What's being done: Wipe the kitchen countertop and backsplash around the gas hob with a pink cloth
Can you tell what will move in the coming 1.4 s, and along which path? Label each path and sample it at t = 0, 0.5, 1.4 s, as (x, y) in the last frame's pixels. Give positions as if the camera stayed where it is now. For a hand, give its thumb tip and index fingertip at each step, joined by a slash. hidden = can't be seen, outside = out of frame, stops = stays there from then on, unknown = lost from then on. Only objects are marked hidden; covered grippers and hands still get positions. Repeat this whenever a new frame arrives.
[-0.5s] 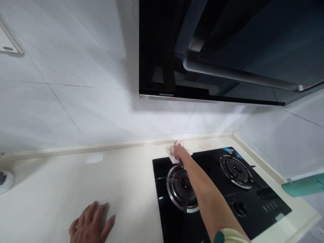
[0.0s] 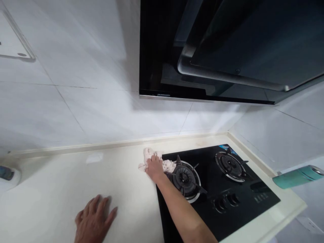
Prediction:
pink cloth: (156, 162) (150, 192) (206, 220)
right hand: (146, 167)/(147, 162) (142, 208)/(143, 198) (194, 214)/(198, 205)

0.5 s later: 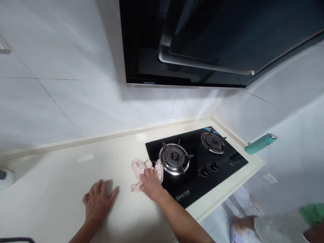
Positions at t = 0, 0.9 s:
pink cloth: (147, 173) (193, 185)
right hand: (141, 186)/(140, 178) (185, 183)/(187, 176)

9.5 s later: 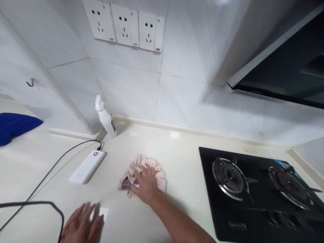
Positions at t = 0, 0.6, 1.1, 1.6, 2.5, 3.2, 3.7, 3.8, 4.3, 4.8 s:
pink cloth: (144, 175) (180, 182) (189, 224) (198, 222) outside (177, 220) (192, 166) (188, 153) (136, 168) (180, 154)
left hand: (96, 218)/(95, 205) (98, 212)/(99, 200) (100, 206)/(102, 196) (100, 206)/(102, 196) (101, 207)/(102, 196) (100, 209)/(101, 198) (99, 214)/(101, 203) (99, 215)/(101, 203) (96, 216)/(94, 200) (99, 214)/(95, 198)
right hand: (132, 183)/(135, 171) (173, 185)/(178, 177) (200, 215)/(195, 206) (190, 215)/(201, 203) outside (183, 214)/(189, 204) (186, 162)/(189, 157) (181, 149)/(184, 146) (123, 176)/(123, 167) (176, 156)/(176, 151)

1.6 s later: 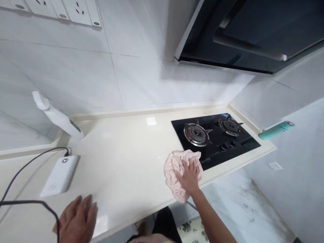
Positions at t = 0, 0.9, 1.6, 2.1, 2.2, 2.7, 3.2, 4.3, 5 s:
pink cloth: (181, 173) (201, 185) (166, 178) (168, 138) (163, 130) (118, 159) (157, 132) (135, 176) (86, 241)
left hand: (91, 203)/(90, 197) (93, 204)/(90, 197) (93, 206)/(90, 199) (94, 211)/(91, 203) (94, 212)/(91, 203) (91, 214)/(81, 202) (93, 210)/(82, 200) outside/(58, 242) outside
right hand: (175, 171)/(181, 161) (206, 182)/(210, 175) (169, 172)/(172, 164) (163, 137)/(165, 133) (157, 128)/(159, 126) (108, 171)/(103, 163) (153, 136)/(153, 131) (137, 181)/(134, 174) outside

